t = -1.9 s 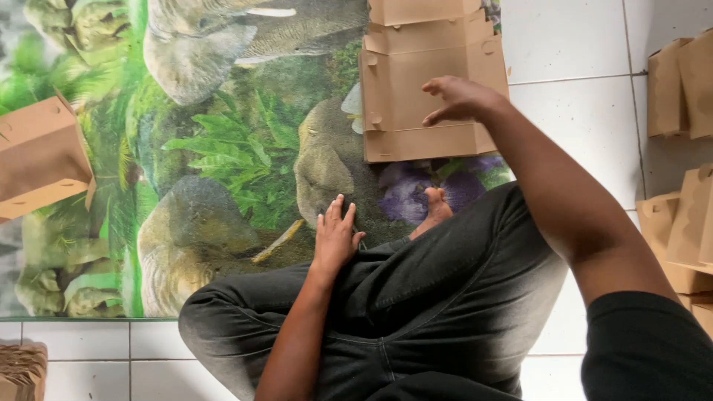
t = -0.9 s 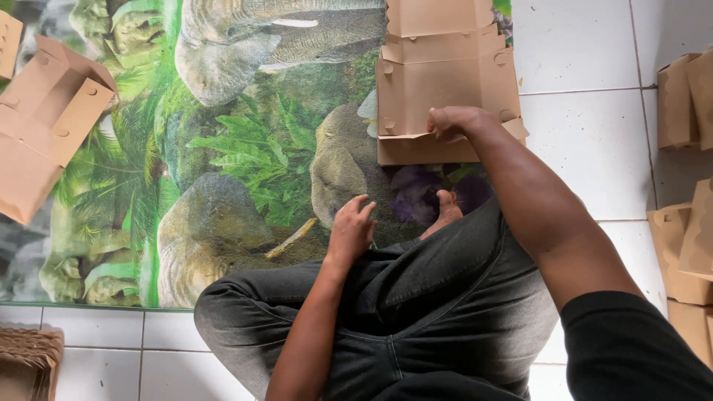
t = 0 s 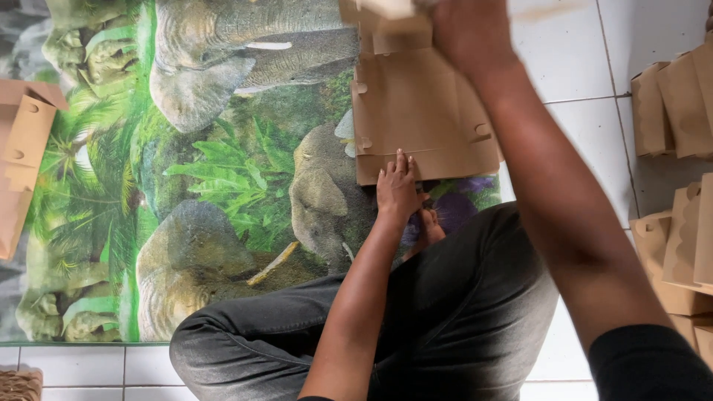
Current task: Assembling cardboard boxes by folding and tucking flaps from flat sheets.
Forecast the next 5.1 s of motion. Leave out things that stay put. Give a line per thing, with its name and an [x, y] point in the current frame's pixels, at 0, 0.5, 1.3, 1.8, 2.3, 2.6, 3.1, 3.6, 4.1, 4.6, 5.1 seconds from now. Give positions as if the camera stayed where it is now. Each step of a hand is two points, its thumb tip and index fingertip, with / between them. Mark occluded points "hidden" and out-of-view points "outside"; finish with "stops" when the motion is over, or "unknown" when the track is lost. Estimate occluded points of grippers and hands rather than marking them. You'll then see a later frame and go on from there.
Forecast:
brown cardboard box blank with scalloped lid: [380, 63] [301, 51] [243, 172] [248, 173] [247, 174] [239, 179] [250, 173] stops
left hand: [428, 196]/[410, 155] [413, 206]/[406, 177] [282, 243]/[282, 239] [343, 254]/[334, 227] [337, 252]/[325, 223] [299, 249]/[284, 210] [316, 251]/[314, 221] [325, 263]/[315, 222] [311, 241]/[313, 221] [321, 240]/[317, 222] [245, 262]/[221, 263]

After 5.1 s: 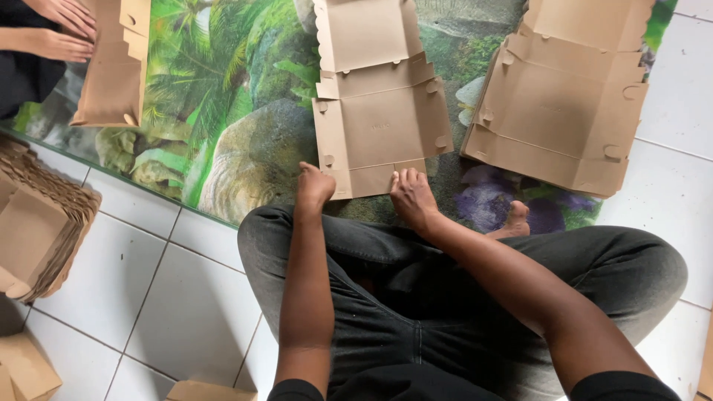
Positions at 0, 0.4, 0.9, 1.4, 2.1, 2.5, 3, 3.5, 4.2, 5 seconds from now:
brown cardboard box blank with scalloped lid: [377, 94] [378, 94] [379, 94] [382, 95] [391, 103] [387, 101] stops
left hand: [329, 177]/[304, 168] [355, 177]/[333, 171] [353, 169]/[349, 184] [351, 166]/[347, 184] [338, 152]/[313, 144] [349, 117]/[328, 114] [376, 117]/[361, 94] [376, 115]/[362, 97] [378, 115]/[361, 96] [378, 115]/[364, 89]
right hand: [401, 192]/[398, 174] [401, 198]/[386, 169] [392, 193]/[377, 177] [394, 192]/[379, 177] [396, 202]/[386, 193] [436, 125]/[437, 110] [423, 129]/[421, 121] [413, 129]/[419, 115] [417, 124]/[421, 112] [417, 114]/[415, 109]

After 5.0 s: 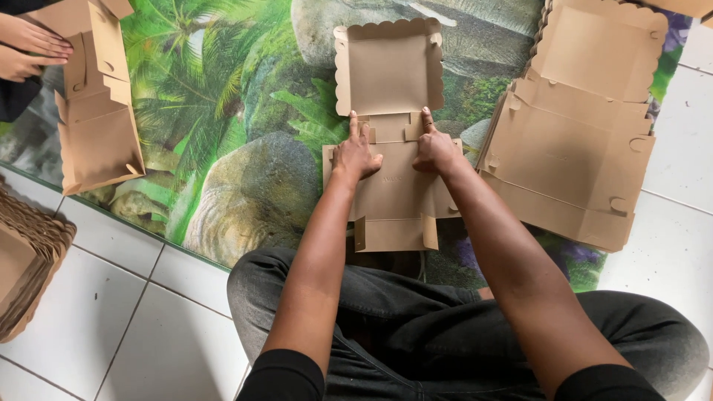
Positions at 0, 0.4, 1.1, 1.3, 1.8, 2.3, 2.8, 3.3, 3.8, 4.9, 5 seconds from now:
brown cardboard box blank with scalloped lid: [390, 140] [391, 141] [395, 157] [395, 156] [397, 151] [402, 172] stops
left hand: [380, 159]/[367, 130] [383, 165]/[365, 139] [409, 262]/[408, 255] [415, 275]/[416, 229] [409, 254]/[417, 222] [412, 264]/[413, 261] [446, 252]/[437, 234] [439, 243]/[435, 231] [438, 242]/[433, 232] [435, 251]/[435, 233] [437, 251]/[436, 234]
right hand: [422, 162]/[419, 154] [416, 183]/[425, 165] [437, 268]/[442, 229] [432, 265]/[436, 220] [439, 247]/[440, 225] [431, 267]/[442, 248] [440, 256]/[446, 237] [465, 235]/[468, 231] [449, 240]/[458, 226] [441, 247]/[460, 224] [443, 246]/[458, 224]

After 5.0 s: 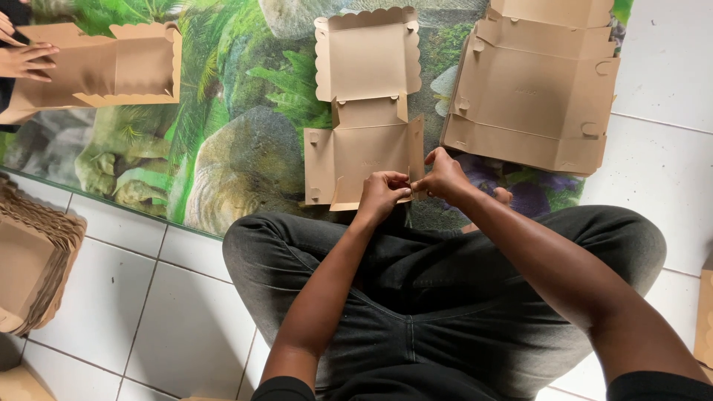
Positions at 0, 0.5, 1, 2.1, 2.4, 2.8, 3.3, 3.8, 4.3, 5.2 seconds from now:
left hand: [411, 193]/[409, 178] [411, 197]/[411, 179] [411, 198]/[410, 182] [415, 196]/[413, 183] [417, 192]/[413, 189] [406, 193]/[410, 186] [305, 176]/[288, 168] [334, 198]/[315, 177] [347, 204]/[330, 184] [360, 203]/[334, 184]
right hand: [415, 186]/[428, 164] [412, 192]/[425, 173] [414, 192]/[418, 180] [417, 188]/[413, 180] [411, 196]/[408, 186] [404, 187]/[416, 181] [425, 163]/[441, 133] [352, 198]/[353, 185] [357, 193]/[360, 183] [357, 192]/[353, 187]

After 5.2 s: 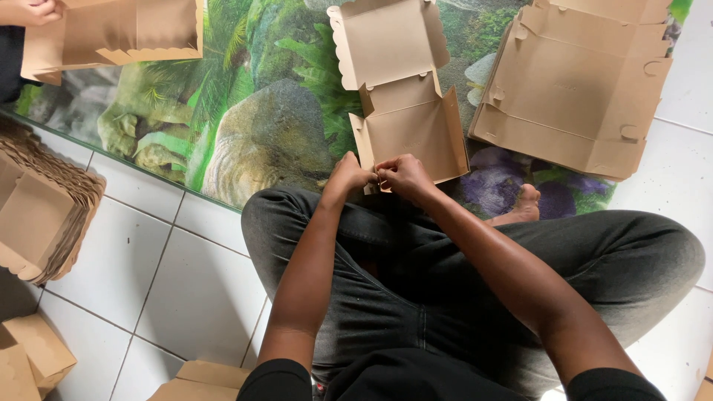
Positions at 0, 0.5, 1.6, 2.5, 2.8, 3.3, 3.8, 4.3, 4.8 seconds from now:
brown cardboard box blank with scalloped lid: [399, 98] [401, 97] [404, 97] [406, 97] [405, 97] [403, 98] [404, 101] [400, 104] [409, 113]
left hand: [382, 185]/[356, 163] [380, 187]/[369, 168] [385, 173]/[373, 170] [382, 175]/[377, 181] [389, 173]/[372, 180] [376, 177]/[365, 177] [380, 112]/[359, 92] [372, 103]/[362, 88] [368, 128]/[377, 101]
right hand: [380, 173]/[376, 168] [374, 180]/[376, 168] [383, 177]/[375, 168] [391, 173]/[380, 167] [388, 176]/[381, 176] [401, 154]/[400, 143] [444, 103]/[443, 87] [430, 101]/[437, 79] [448, 111]/[452, 104]

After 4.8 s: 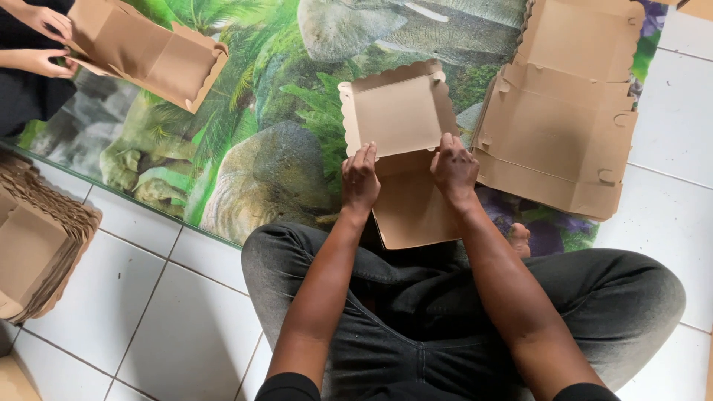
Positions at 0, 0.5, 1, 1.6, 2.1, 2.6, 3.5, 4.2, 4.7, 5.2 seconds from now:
brown cardboard box blank with scalloped lid: [404, 156] [405, 167] [407, 169] [407, 167] [411, 170] [400, 151] [394, 145] stops
left hand: [366, 169]/[375, 145] [372, 174]/[381, 156] [387, 173]/[395, 169] [399, 178]/[408, 168] [459, 167]/[435, 170] [428, 158]/[429, 155] [429, 160]/[429, 160] [425, 167]/[429, 160] stops
right hand: [440, 155]/[444, 149] [440, 168]/[434, 147] [423, 169]/[418, 155] [422, 162]/[419, 158] [454, 167]/[461, 158] [438, 150]/[450, 145] [428, 166]/[438, 156] [428, 169]/[440, 159] [424, 168]/[438, 159] [422, 173]/[432, 162]

